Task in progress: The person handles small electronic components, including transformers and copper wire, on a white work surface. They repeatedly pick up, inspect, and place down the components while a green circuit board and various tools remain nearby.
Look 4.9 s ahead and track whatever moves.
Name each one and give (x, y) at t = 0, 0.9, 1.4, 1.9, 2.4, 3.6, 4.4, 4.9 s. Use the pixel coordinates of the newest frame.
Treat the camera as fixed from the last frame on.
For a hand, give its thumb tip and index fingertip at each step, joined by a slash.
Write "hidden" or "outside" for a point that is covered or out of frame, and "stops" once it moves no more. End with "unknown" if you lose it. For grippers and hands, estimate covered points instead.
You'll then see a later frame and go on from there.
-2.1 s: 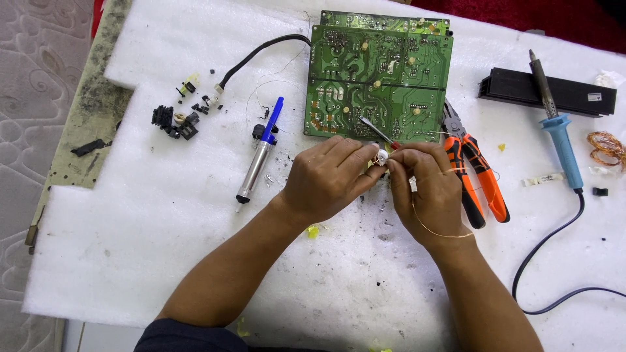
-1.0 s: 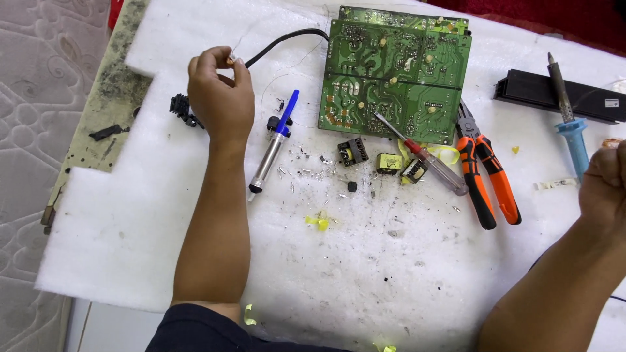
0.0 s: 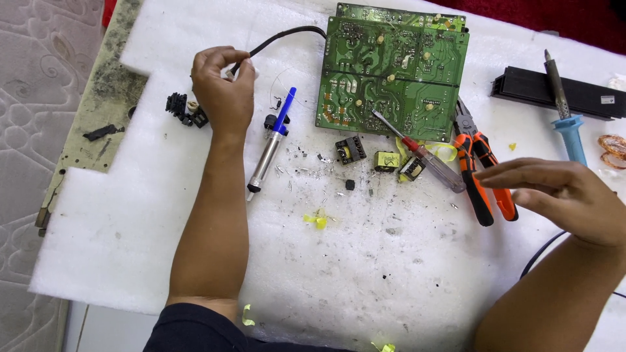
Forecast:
thin copper wire: (278, 83) (411, 123) (408, 96) (416, 104) (507, 108) (429, 145) (438, 175) (437, 174)
left hand: (247, 63)/(250, 58) (316, 87)/(318, 84) outside unknown
right hand: (511, 191)/(483, 185) (523, 141)/(515, 130) (499, 133)/(490, 128) (473, 150)/(483, 115) (533, 126)/(519, 134) (435, 163)/(418, 157) (448, 175)/(433, 174) (450, 164)/(448, 153)

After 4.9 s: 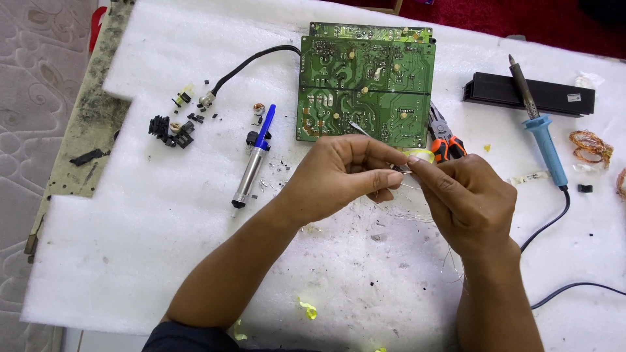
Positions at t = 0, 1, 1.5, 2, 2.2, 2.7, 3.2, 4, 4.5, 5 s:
thin copper wire: (409, 178) (417, 170) (406, 178) (331, 89) (393, 160) (337, 132) (348, 137) (413, 164) (406, 174) (404, 164)
left hand: (399, 178)/(405, 163) (395, 165)/(409, 153) (398, 184)/(410, 189) (344, 108)/(343, 79) (376, 147)/(392, 130) (328, 123)/(351, 104) (335, 108)/(343, 87) (397, 181)/(418, 159) (397, 173)/(408, 180) (398, 167)/(412, 170)
right hand: (423, 167)/(418, 157) (466, 221)/(448, 230) (452, 174)/(444, 130) (380, 200)/(368, 185) (418, 191)/(413, 181) (376, 194)/(374, 185) (446, 211)/(429, 196) (416, 169)/(422, 160) (413, 166)/(405, 160) (408, 166)/(400, 154)

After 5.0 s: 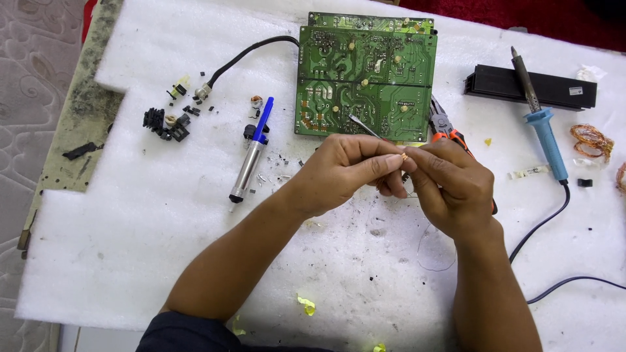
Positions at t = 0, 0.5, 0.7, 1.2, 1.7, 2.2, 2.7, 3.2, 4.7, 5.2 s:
thin copper wire: (404, 158) (402, 154) (385, 151) (389, 137) (385, 138) (412, 168) (397, 172) (381, 124) (398, 189) (402, 160)
left hand: (398, 162)/(413, 165) (398, 156)/(410, 158) (383, 131)/(403, 129) (392, 147)/(396, 136) (380, 139)/(403, 131) (403, 176)/(421, 170) (399, 169)/(413, 163) (386, 125)/(391, 113) (399, 198)/(406, 190) (398, 164)/(401, 152)
right hand: (408, 161)/(400, 148) (409, 168)/(396, 149) (401, 158)/(389, 147) (424, 214)/(400, 211) (402, 167)/(397, 167) (420, 164)/(419, 159) (425, 154)/(415, 148) (371, 189)/(366, 175) (405, 184)/(401, 183) (408, 164)/(403, 166)

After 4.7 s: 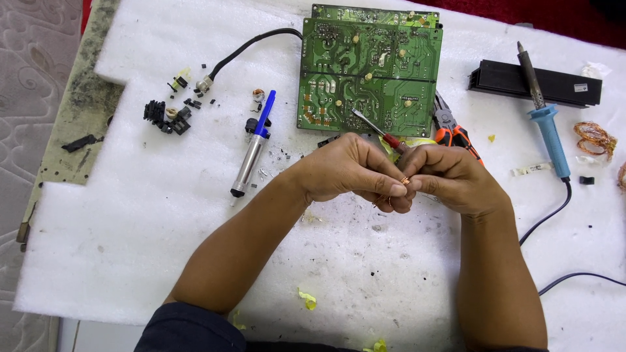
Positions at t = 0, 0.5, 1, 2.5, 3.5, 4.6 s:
thin copper wire: (401, 186) (406, 156) (401, 149) (392, 161) (399, 162) (403, 142)
left hand: (403, 194)/(410, 187) (402, 160)/(405, 149) (391, 143)/(400, 137) (393, 142)/(396, 140) (397, 145)/(398, 144) (401, 139)/(398, 141)
right hand: (408, 180)/(404, 180) (411, 161)/(407, 162) (411, 152)/(408, 157) (402, 152)/(400, 143) (447, 133)/(454, 140) (401, 149)/(401, 152)

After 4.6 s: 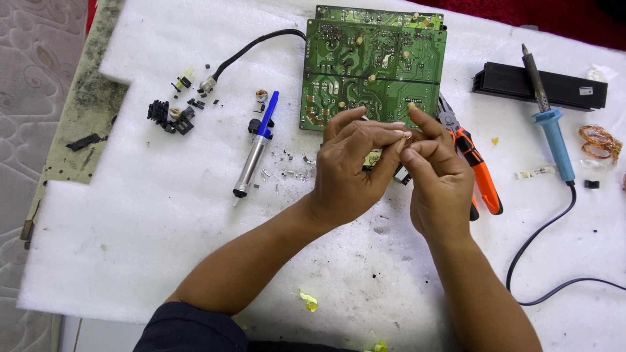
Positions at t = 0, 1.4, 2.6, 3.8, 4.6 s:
thin copper wire: (406, 144) (411, 168) (402, 156) (412, 137) (406, 156)
left hand: (403, 141)/(400, 143) (409, 155)/(409, 149) (397, 148)/(391, 146) (402, 143)/(398, 138) (404, 149)/(397, 150)
right hand: (404, 151)/(403, 153) (417, 160)/(410, 156) (414, 150)/(416, 148) (403, 145)/(407, 140) (419, 146)/(419, 145)

